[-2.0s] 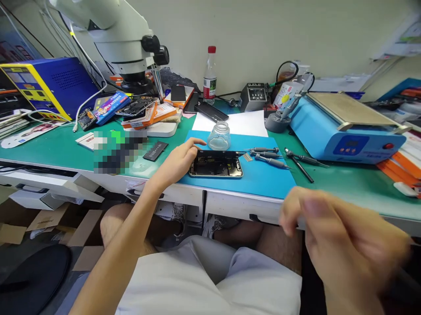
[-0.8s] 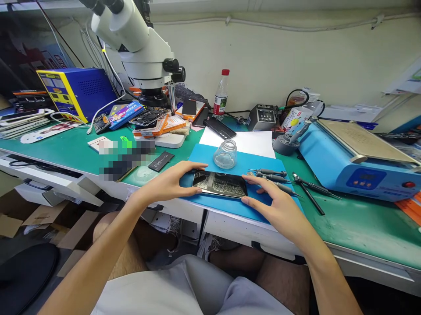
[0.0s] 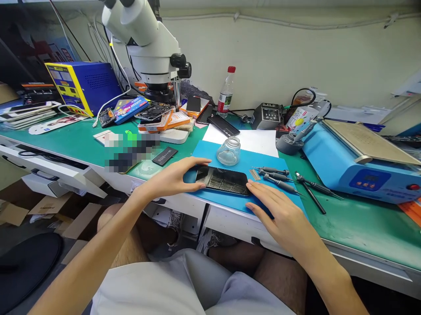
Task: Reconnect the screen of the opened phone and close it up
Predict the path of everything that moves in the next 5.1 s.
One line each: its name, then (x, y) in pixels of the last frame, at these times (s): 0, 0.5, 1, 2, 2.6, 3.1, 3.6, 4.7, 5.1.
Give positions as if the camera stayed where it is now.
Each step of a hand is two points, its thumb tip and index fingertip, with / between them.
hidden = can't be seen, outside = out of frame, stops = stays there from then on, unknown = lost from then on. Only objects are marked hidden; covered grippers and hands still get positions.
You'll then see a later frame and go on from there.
black-screen smartphone under repair: (222, 180) (222, 180) (222, 179) (222, 180) (222, 177) (227, 171) (238, 166) (224, 159) (234, 173)
left hand: (205, 185)/(210, 162) (204, 186)/(210, 162) (204, 184)/(211, 163) (205, 188)/(211, 162) (209, 186)/(214, 170) (206, 186)/(209, 175) (233, 165)/(237, 151) (208, 142)/(206, 148) (220, 162)/(218, 149)
right hand: (250, 203)/(246, 184) (252, 206)/(246, 183) (253, 203)/(247, 177) (255, 202)/(244, 180) (258, 189)/(251, 177) (260, 170)/(252, 170) (257, 171)/(253, 165) (245, 176)/(238, 159) (247, 173)/(241, 169)

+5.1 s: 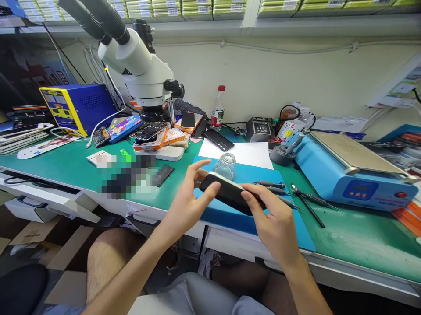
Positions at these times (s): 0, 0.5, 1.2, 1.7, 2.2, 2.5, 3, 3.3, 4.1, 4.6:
black-screen smartphone under repair: (230, 193) (224, 195) (233, 190) (236, 195) (246, 190) (240, 189) (223, 196) (222, 197) (224, 192) (225, 194)
left hand: (216, 183)/(213, 169) (220, 189)/(217, 190) (220, 184)/(217, 183) (234, 198)/(240, 188) (235, 200)/(234, 181) (213, 190)/(219, 190) (209, 196)/(219, 194) (209, 196)/(219, 195) (201, 194)/(202, 172) (207, 207)/(202, 174)
right hand: (243, 193)/(237, 189) (238, 200)/(234, 196) (249, 196)/(245, 189) (253, 203)/(251, 186) (273, 189)/(272, 185) (272, 190)/(268, 182) (236, 196)/(232, 192) (235, 197)/(232, 193) (243, 190)/(245, 179) (244, 188)/(242, 178)

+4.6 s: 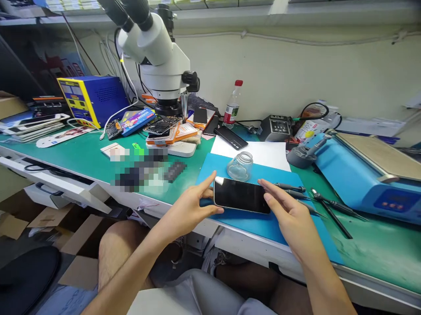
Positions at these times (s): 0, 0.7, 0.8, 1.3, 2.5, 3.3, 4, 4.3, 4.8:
black-screen smartphone under repair: (241, 196) (245, 194) (245, 193) (244, 195) (242, 202) (238, 206) stops
small razor blade: hidden hidden hidden hidden (273, 194) (259, 183) (223, 186) stops
left hand: (224, 209)/(218, 173) (226, 197)/(217, 181) (226, 196)/(217, 181) (221, 190)/(225, 187) (228, 206)/(232, 204) (228, 216)/(227, 173) (229, 215)/(226, 167) stops
right hand: (264, 191)/(260, 180) (281, 190)/(266, 183) (282, 189)/(266, 183) (259, 201)/(256, 193) (297, 199)/(278, 188) (262, 184)/(260, 185) (230, 183)/(224, 185) stops

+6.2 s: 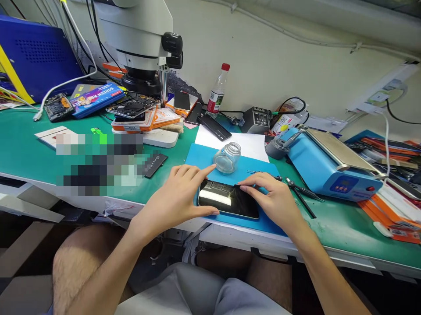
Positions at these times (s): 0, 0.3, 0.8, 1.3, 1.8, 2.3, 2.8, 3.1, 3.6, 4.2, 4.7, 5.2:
black-screen smartphone under repair: (228, 199) (228, 199) (228, 199) (228, 199) (228, 199) (217, 194) (215, 173) (219, 194) (220, 196) (216, 194) stops
small razor blade: (238, 186) (238, 184) (237, 183) (239, 185) (239, 184) (257, 188) (257, 188) (257, 187) (258, 183) (207, 175) (204, 178) (210, 171)
left hand: (217, 211)/(218, 166) (217, 210)/(217, 166) (217, 211)/(218, 166) (217, 210)/(218, 167) (215, 209)/(218, 168) (209, 200)/(211, 163) (218, 143)/(216, 147) (253, 175)/(247, 182) (219, 213)/(212, 180) (209, 211)/(200, 178) stops
right hand: (243, 184)/(239, 186) (243, 181)/(239, 184) (243, 181)/(238, 183) (243, 182)/(239, 186) (239, 181)/(236, 186) (263, 186)/(253, 185) (261, 187)/(251, 187) (262, 187)/(252, 186) (262, 182)/(254, 183) (213, 173)/(208, 177) (213, 178)/(207, 186) (214, 169)/(208, 174)

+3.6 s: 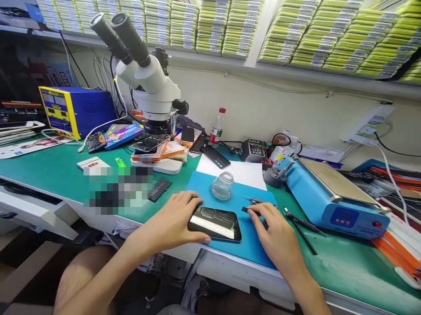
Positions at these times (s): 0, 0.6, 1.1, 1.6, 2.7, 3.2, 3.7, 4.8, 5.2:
small razor blade: (246, 210) (201, 200) (199, 203) (203, 197) (220, 206) (220, 206) (243, 212) stops
left hand: (210, 239)/(206, 205) (202, 236)/(195, 203) (199, 236)/(194, 205) (200, 234)/(196, 205) (199, 232)/(196, 205) (200, 233)/(196, 205) (196, 229)/(196, 195) (136, 182)/(121, 168) (137, 187)/(120, 164)
right hand: (249, 209)/(244, 210) (206, 199)/(202, 203) (206, 203)/(201, 211) (207, 195)/(202, 200) (224, 205)/(218, 209) (222, 203)/(217, 208) (244, 207)/(238, 201) (246, 212)/(236, 208) (245, 212)/(236, 206)

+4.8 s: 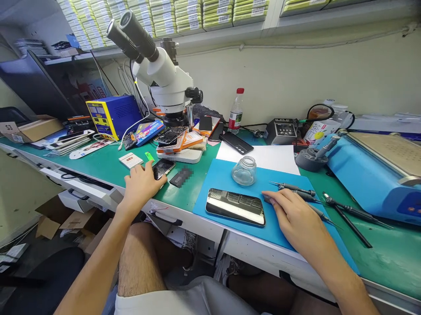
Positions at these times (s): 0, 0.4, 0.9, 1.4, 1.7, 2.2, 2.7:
left hand: (163, 173)/(151, 161) (164, 176)/(149, 157) (159, 170)/(153, 159) (153, 163)/(154, 160) (153, 166)/(153, 165) (150, 171)/(151, 165) (149, 179)/(150, 168)

